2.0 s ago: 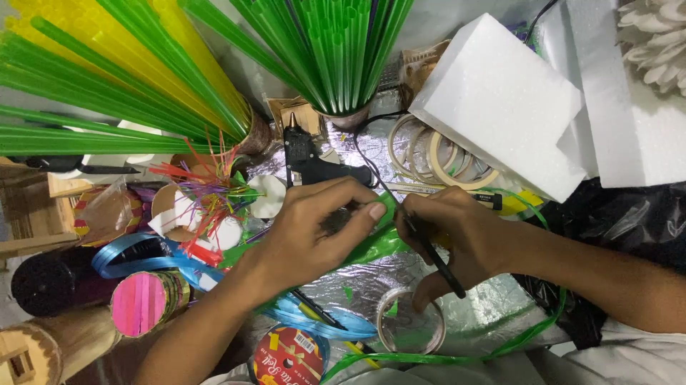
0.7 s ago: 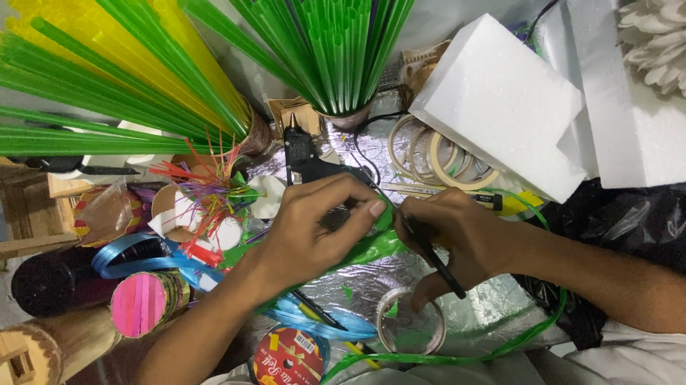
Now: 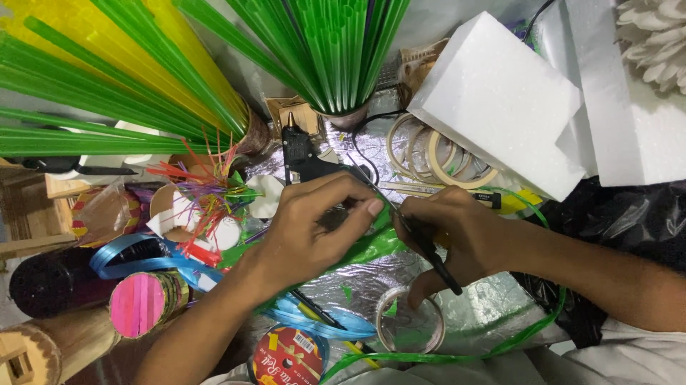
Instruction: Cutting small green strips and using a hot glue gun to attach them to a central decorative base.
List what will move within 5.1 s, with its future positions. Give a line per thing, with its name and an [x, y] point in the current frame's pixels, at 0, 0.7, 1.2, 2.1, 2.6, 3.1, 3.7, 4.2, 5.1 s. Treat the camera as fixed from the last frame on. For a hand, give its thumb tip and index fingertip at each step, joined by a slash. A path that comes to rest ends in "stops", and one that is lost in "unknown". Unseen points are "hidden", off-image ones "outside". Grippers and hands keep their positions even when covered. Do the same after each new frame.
black scissors: [411, 226] [431, 194] [452, 175] [455, 172] [456, 166] [417, 203] [401, 218] stops
small green leaf cutout: hidden hidden [393, 206] [400, 203] [399, 197] [371, 167] [368, 171] stops
left hand: [377, 200]/[382, 211] [386, 208]/[394, 213] [386, 202]/[390, 203] [388, 214]/[393, 210] [386, 209]/[396, 207] [365, 186]/[366, 171] [370, 192]/[363, 173] [368, 190]/[359, 172] [370, 192]/[360, 178]
right hand: [414, 314]/[414, 248] [385, 267]/[401, 213] [403, 211]/[421, 192] [399, 210]/[424, 187] [405, 205]/[424, 183] [389, 246]/[399, 211] [385, 278]/[394, 232] stops

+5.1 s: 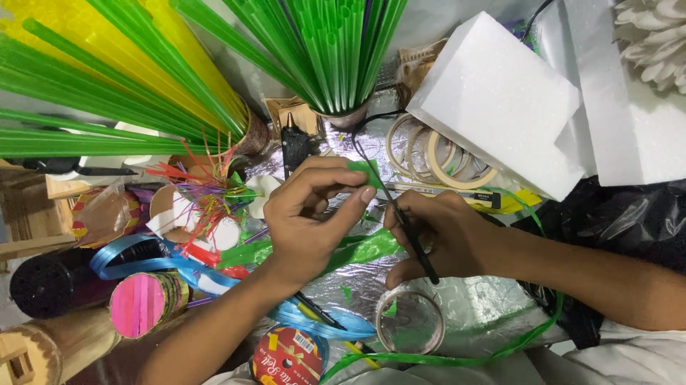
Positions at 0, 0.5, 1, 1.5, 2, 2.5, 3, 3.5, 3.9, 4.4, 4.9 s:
left hand: [369, 192]/[359, 178] [373, 193]/[365, 178] [372, 192]/[364, 178] [367, 192]/[359, 178] [369, 192]/[361, 177] [365, 194]/[359, 177] [365, 194]/[359, 176] [362, 193]/[357, 170] [371, 193]/[365, 167] [367, 192]/[354, 166] [355, 183]/[341, 160]

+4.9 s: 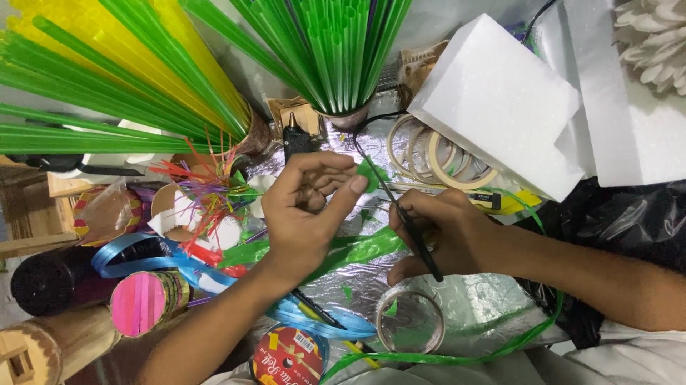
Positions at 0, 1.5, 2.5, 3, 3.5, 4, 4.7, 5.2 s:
small green leaf cutout: [371, 174] [376, 181] [375, 179] [374, 179] [374, 179] [376, 183] stops
left hand: [357, 183]/[343, 160] [373, 190]/[368, 174] [375, 191]/[367, 174] [373, 192]/[366, 171] [372, 191]/[367, 169] [377, 192]/[370, 173] [373, 193]/[369, 173] [380, 195]/[374, 179]

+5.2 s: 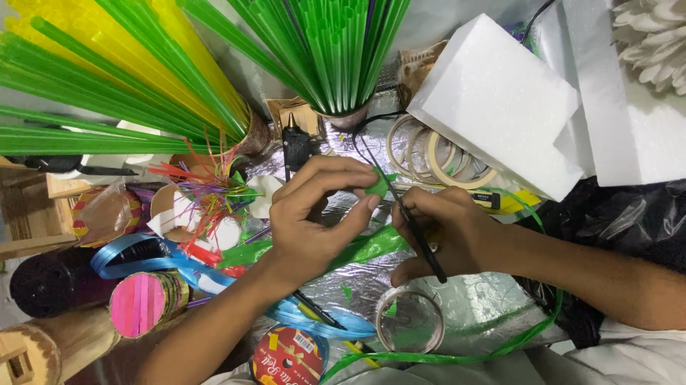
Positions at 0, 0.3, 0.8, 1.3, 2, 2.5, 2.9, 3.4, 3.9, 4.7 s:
black scissors: [404, 213] [403, 212] [403, 210] [403, 210] [417, 219] [403, 235] [389, 253] stops
small green leaf cutout: [377, 186] [378, 186] [378, 187] [376, 186] [358, 202] [350, 253] [371, 242] [367, 224] [362, 224] [356, 225]
left hand: [379, 195]/[373, 179] [380, 195]/[374, 178] [378, 194]/[373, 180] [375, 197]/[372, 180] [354, 222]/[350, 208] [343, 267]/[335, 220] [361, 259]/[349, 236] [312, 263]/[302, 248] [345, 328]/[317, 315] [276, 253]/[237, 226]
right hand: [390, 281]/[395, 233] [390, 279]/[395, 232] [389, 276]/[397, 233] [388, 275]/[396, 233] [458, 254]/[418, 225] [405, 249]/[386, 245] [363, 263]/[360, 235] [372, 235]/[362, 213] [378, 225]/[360, 225] [335, 199]/[328, 152]

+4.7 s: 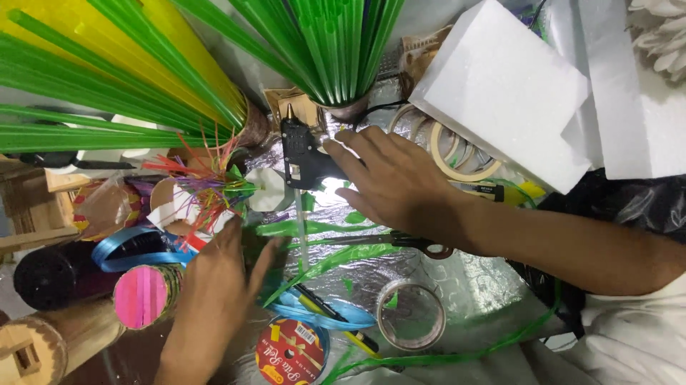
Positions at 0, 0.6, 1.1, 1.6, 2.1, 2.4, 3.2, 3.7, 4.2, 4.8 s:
black hot glue gun: [304, 159] [301, 163] [354, 202] [445, 236] [388, 210] stops
colorful straw flower decoration on white base: [236, 188] [236, 188] [247, 209] [289, 178] [304, 183] [313, 184] stops
left hand: [277, 244]/[237, 218] [282, 206]/[255, 234] [312, 228]/[265, 225] [336, 213]/[298, 231] [340, 232]/[311, 200] [350, 230]/[312, 205] [347, 231]/[297, 224] [349, 234]/[296, 230] [348, 236]/[295, 232] [348, 241]/[310, 213]
right hand: [336, 190]/[328, 142] [323, 174]/[326, 149] [347, 214]/[348, 174] [414, 256]/[408, 240] [378, 217]/[370, 212] [381, 217]/[377, 210] [374, 217]/[391, 215] [375, 214]/[392, 214] [379, 214]/[384, 208] [379, 213]/[392, 208]

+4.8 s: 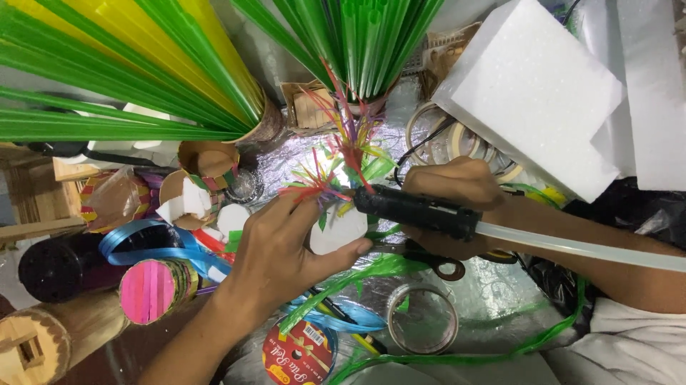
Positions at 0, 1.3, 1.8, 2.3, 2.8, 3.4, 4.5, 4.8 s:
small green leaf cutout: [372, 218] [372, 218] [372, 218] [372, 218] [378, 225] [392, 244] [390, 206] [390, 207]
black hot glue gun: [416, 212] [408, 192] [330, 162] [313, 158] stops
colorful straw flower decoration on white base: [341, 192] [276, 202] [265, 217] [280, 204] [310, 184] [348, 172] [364, 190] [366, 190]
left hand: [364, 244]/[325, 214] [318, 268]/[287, 212] [314, 297]/[282, 262] [326, 268]/[291, 230] [336, 244]/[295, 213] [371, 233]/[356, 191] [390, 249]/[361, 201] [391, 249]/[366, 205]
right hand: [400, 218]/[413, 212] [413, 218]/[395, 182] [331, 178]/[326, 128] [391, 207]/[375, 206] [382, 221]/[386, 223] [432, 259]/[402, 253] [404, 213]/[393, 201] [413, 215]/[400, 203]

